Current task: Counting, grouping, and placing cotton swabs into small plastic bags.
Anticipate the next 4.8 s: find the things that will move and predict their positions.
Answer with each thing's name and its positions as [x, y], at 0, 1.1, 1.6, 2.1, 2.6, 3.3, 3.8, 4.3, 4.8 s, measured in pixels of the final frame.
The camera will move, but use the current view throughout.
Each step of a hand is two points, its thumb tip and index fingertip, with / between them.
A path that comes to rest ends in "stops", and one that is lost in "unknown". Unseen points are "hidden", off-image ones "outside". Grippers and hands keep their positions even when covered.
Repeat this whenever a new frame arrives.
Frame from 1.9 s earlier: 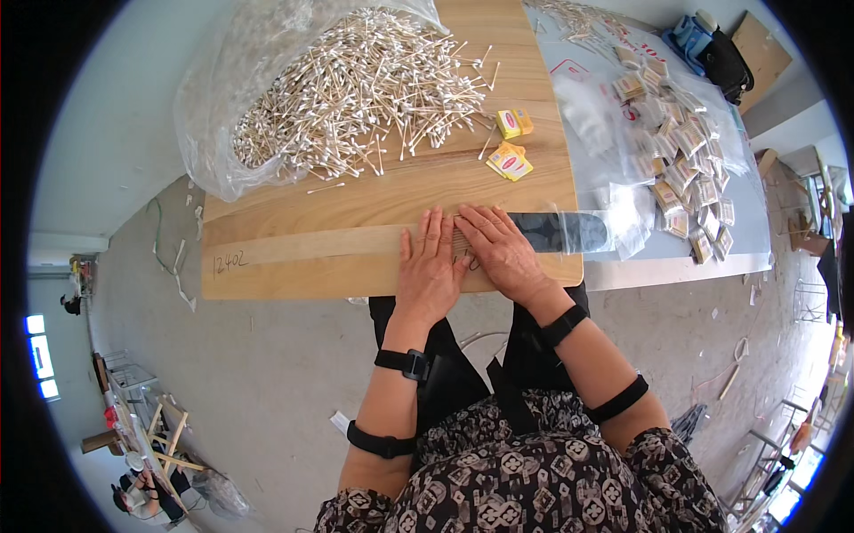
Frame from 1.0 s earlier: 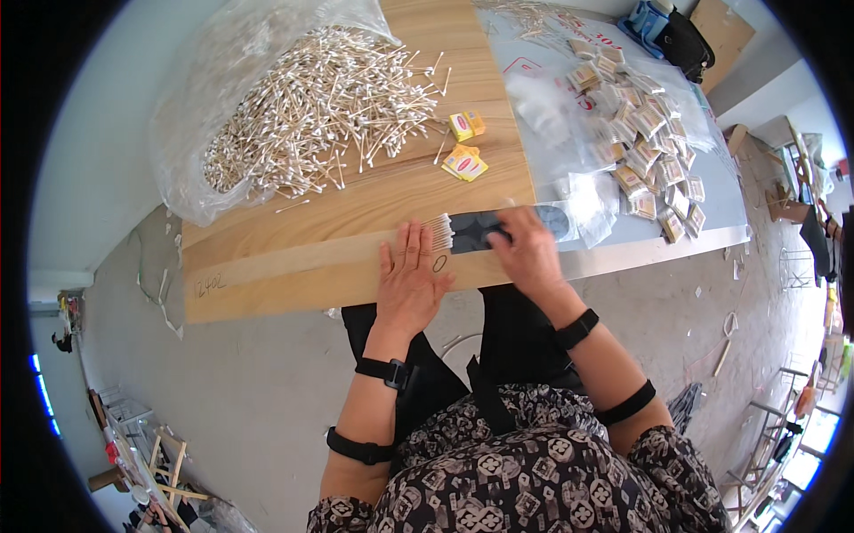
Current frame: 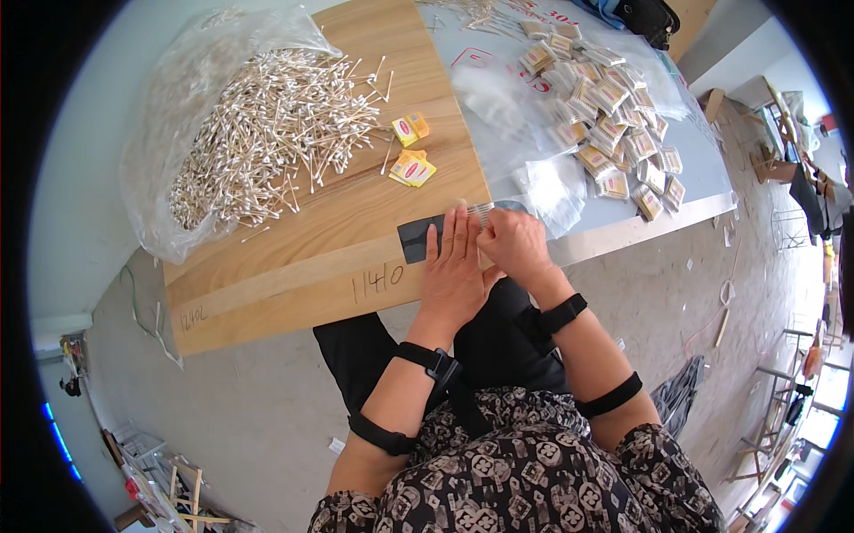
row of cotton swabs: hidden hidden hidden hidden [332, 209] [369, 240] [359, 252] [364, 261] [364, 266]
right hand: [487, 229]/[493, 230] [505, 212]/[503, 217] [552, 210]/[554, 210] [418, 274]/[418, 271] [418, 253]/[419, 248] [389, 237]/[386, 219] [386, 244]/[388, 239] [374, 254]/[378, 249] [377, 269]/[380, 264]

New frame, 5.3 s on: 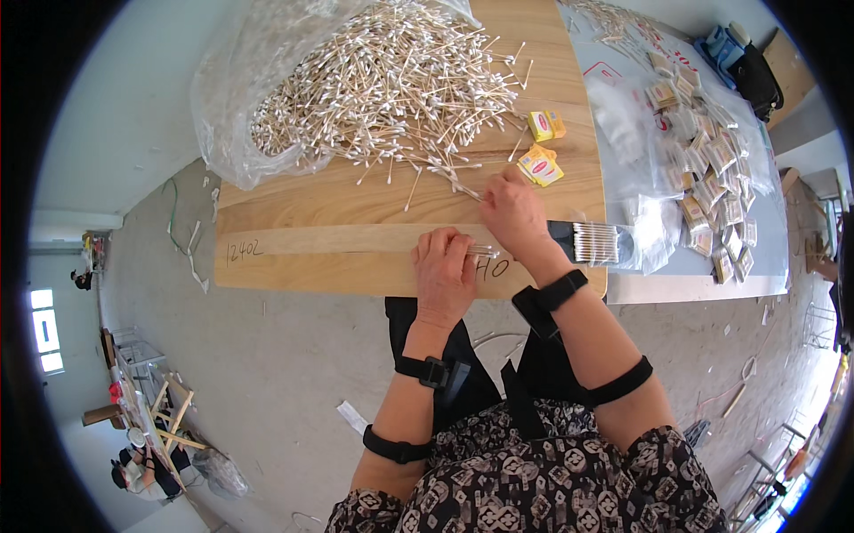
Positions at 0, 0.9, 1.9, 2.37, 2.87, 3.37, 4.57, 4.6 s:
left hand: [465, 259]/[469, 243] [472, 270]/[458, 227] [488, 267]/[455, 219] [492, 266]/[458, 219] [490, 265]/[458, 219] [481, 267]/[457, 226] stops
right hand: [484, 200]/[491, 197] [478, 227]/[480, 226] [471, 210]/[477, 210] [483, 172]/[486, 177] [507, 191]/[511, 192] [500, 226]/[496, 211] [488, 256]/[487, 246] [488, 256]/[486, 244]

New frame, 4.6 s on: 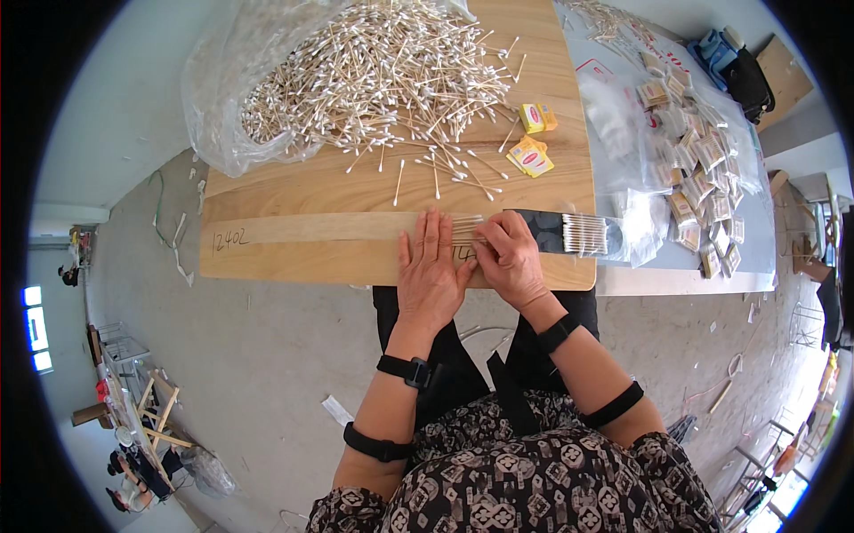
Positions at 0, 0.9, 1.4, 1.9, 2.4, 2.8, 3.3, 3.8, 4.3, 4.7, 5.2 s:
row of cotton swabs: [464, 229] [464, 231] [465, 236] [477, 239] [479, 248] [483, 247] [482, 246] [481, 244] [480, 241] [488, 232] [473, 239]
left hand: [471, 260]/[444, 216] [472, 261]/[445, 215] [471, 263]/[447, 218] [476, 264]/[459, 220] [479, 266]/[467, 220] [483, 266]/[471, 226] [483, 265]/[471, 220] [483, 264]/[470, 220] [482, 264]/[467, 222] [498, 250]/[476, 204] [433, 217]/[428, 189]
right hand: [480, 246]/[479, 234] [479, 245]/[478, 228] [477, 235]/[481, 216] [502, 209]/[507, 208] [492, 223]/[492, 223] [450, 201]/[444, 199] [475, 203]/[475, 200] [478, 210]/[483, 207] [493, 211]/[495, 210] [514, 204]/[510, 200] [513, 227]/[511, 201]

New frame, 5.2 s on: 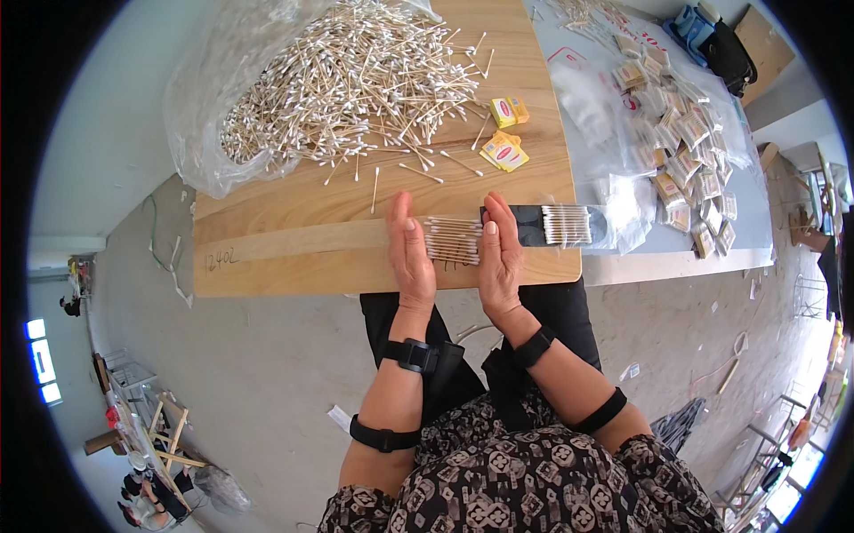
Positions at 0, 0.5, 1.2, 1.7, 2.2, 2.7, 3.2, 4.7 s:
row of cotton swabs: [452, 240] [464, 239] [464, 245] [494, 234] [522, 224] [538, 223] [551, 224] [570, 215]
small clear plastic bag: [580, 224] [580, 224] [580, 224] [566, 223] [567, 224] [568, 225] [560, 225] [579, 215]
left hand: [409, 221]/[405, 194] [462, 258]/[446, 213] [475, 272]/[450, 225] unknown
right hand: [491, 224]/[488, 198] [487, 242]/[483, 208] [462, 300]/[475, 224] [545, 257]/[573, 199] unknown

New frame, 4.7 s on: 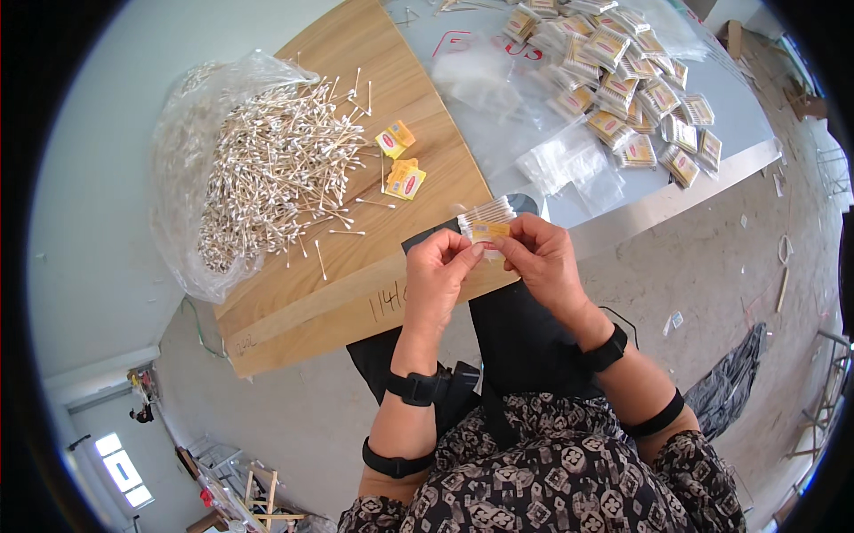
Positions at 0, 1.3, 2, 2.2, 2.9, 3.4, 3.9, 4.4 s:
loose stack of yellow label cards: [404, 179] [404, 179] [404, 179] [404, 179] [404, 179] [404, 179] [422, 183] [421, 182]
left hand: [484, 248]/[479, 254] [455, 232]/[457, 237] [473, 245]/[452, 214] [488, 255]/[452, 215] [504, 259]/[449, 221] [434, 214]/[403, 187] [417, 203]/[404, 177] [428, 203]/[403, 183]
right hand: [493, 242]/[502, 245] [499, 211]/[502, 216] [512, 195]/[505, 212] [511, 195]/[502, 212] [508, 192]/[505, 215] [527, 192]/[523, 205] [505, 188]/[508, 175] [454, 177]/[454, 175]

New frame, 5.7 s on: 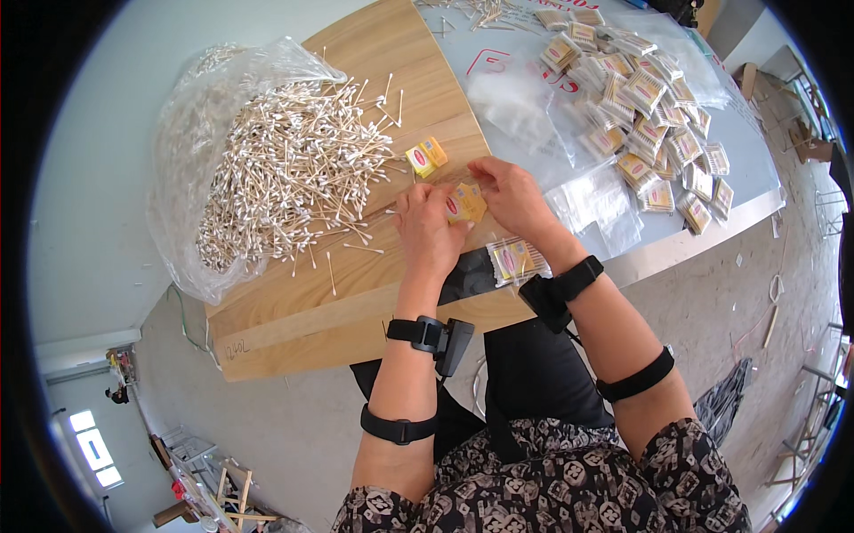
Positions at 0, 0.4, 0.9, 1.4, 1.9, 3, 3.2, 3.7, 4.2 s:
small bunch of cotton swabs: hidden hidden hidden [368, 227] [397, 276] [413, 284] [409, 283] stops
left hand: [462, 223]/[453, 191] [453, 219]/[443, 188] [394, 274]/[377, 246] [353, 289]/[333, 279] [370, 265]/[367, 261] [432, 309]/[390, 268] [429, 314]/[381, 270] [428, 312]/[384, 272] [426, 312]/[392, 278]
right hand: [487, 186]/[474, 170] [485, 195]/[465, 171] [425, 258]/[421, 246] [385, 228]/[386, 222] [421, 278]/[420, 273] [431, 302]/[426, 283] [423, 308]/[419, 281] [426, 302]/[424, 283] [426, 301]/[423, 292]

